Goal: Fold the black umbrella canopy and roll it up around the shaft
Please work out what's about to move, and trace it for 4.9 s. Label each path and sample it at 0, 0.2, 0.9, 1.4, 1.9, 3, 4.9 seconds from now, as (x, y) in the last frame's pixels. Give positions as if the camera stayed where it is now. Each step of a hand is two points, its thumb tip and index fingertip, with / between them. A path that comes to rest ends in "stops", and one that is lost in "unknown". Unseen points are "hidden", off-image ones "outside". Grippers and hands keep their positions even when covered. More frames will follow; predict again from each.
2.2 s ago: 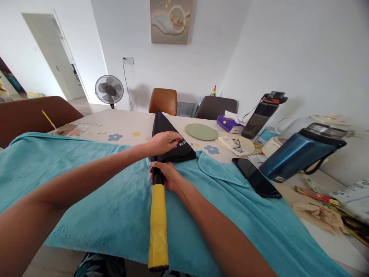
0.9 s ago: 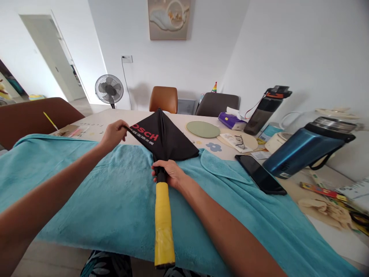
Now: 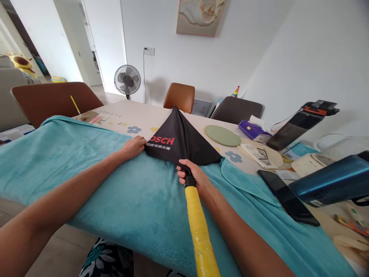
black umbrella with yellow handle: (184, 159) (184, 159) (184, 159) (184, 158) (186, 160) (185, 161) (194, 155)
left hand: (142, 145)/(147, 148) (141, 147)/(147, 150) (137, 146)/(141, 150) (147, 148)/(142, 150) (194, 147)/(194, 148) (198, 160)/(190, 156) (192, 155)/(194, 161)
right hand: (179, 160)/(180, 166) (179, 160)/(180, 166) (178, 160)/(180, 166) (178, 160)/(179, 166) (180, 159)/(181, 164) (178, 162)/(179, 167) (188, 157)/(189, 161)

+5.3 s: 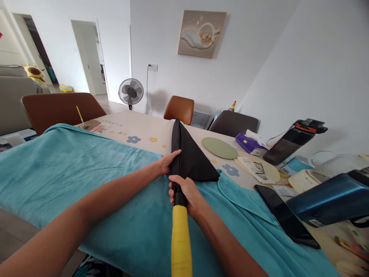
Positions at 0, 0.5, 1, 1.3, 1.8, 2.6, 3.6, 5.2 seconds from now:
black umbrella with yellow handle: (179, 173) (170, 175) (177, 175) (177, 177) (178, 176) (178, 172) (179, 171) (181, 172)
left hand: (181, 151)/(185, 159) (178, 154)/(182, 162) (173, 147)/(174, 145) (203, 160)/(210, 158) (209, 154)/(214, 155) (151, 146)/(151, 145) (146, 152)/(149, 153) (176, 171)/(179, 173)
right hand: (170, 176)/(173, 183) (162, 177)/(160, 179) (168, 176)/(169, 181) (168, 177)/(169, 179) (168, 178)/(170, 179) (172, 173)/(171, 176) (175, 169)/(173, 177) (174, 171)/(176, 176)

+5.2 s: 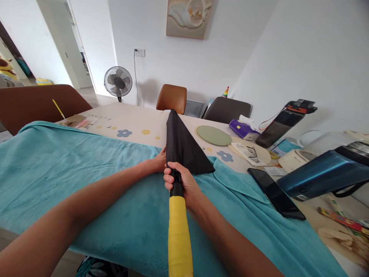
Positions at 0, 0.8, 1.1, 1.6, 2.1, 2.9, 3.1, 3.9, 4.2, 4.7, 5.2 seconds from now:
left hand: (171, 162)/(174, 164) (165, 164)/(161, 168) (163, 160)/(162, 165) (182, 158)/(190, 157) (198, 167)/(196, 165) (200, 158)/(196, 161) (198, 156)/(196, 159) (190, 149)/(190, 152) (189, 150)/(189, 154) (185, 151)/(191, 144) (187, 153)/(191, 152)
right hand: (168, 163)/(170, 168) (167, 165)/(168, 167) (166, 166)/(168, 169) (167, 167)/(167, 170) (167, 169)/(167, 168) (165, 171)/(165, 168) stops

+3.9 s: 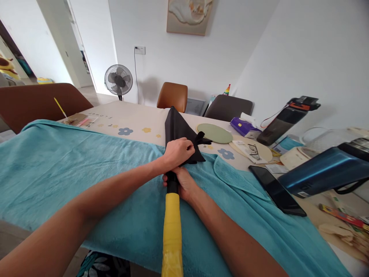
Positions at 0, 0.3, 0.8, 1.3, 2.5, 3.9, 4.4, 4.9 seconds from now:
left hand: (191, 146)/(191, 150) (190, 148)/(190, 152) (186, 148)/(192, 142) (188, 150)/(192, 150) (145, 147)/(151, 138) (168, 154)/(169, 156) (170, 161)/(172, 159) unknown
right hand: (166, 169)/(166, 167) (165, 168)/(167, 168) (165, 168)/(167, 168) (165, 168)/(166, 168) (168, 160)/(169, 167) (169, 162)/(168, 166) (170, 159)/(169, 164) (166, 159)/(163, 162)

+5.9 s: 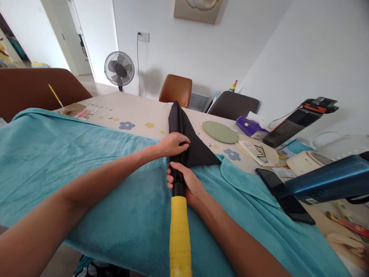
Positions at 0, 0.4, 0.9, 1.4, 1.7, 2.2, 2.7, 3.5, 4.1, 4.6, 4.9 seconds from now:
left hand: (186, 143)/(189, 145) (194, 151)/(194, 149) (206, 153)/(211, 150) (208, 154)/(211, 150) (206, 152)/(210, 152) (205, 153)/(207, 152) (205, 147)/(208, 147) unknown

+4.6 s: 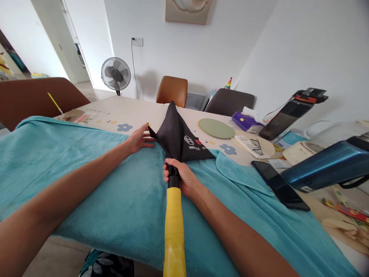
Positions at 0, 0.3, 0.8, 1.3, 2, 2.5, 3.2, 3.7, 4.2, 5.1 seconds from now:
left hand: (150, 123)/(153, 130) (155, 132)/(153, 137) (150, 138)/(145, 141) (163, 159)/(169, 152) (162, 156)/(172, 152) (165, 153)/(168, 157) (161, 154)/(165, 158) (166, 145)/(168, 148) (170, 152)/(173, 152) (180, 140)/(184, 140)
right hand: (165, 160)/(167, 163) (166, 159)/(167, 163) (166, 158)/(166, 163) (167, 157)/(166, 163) (167, 157)/(166, 162) (167, 155)/(166, 162) (166, 157)/(166, 162) (168, 157)/(168, 164) (171, 155)/(169, 158) (164, 161)/(165, 166)

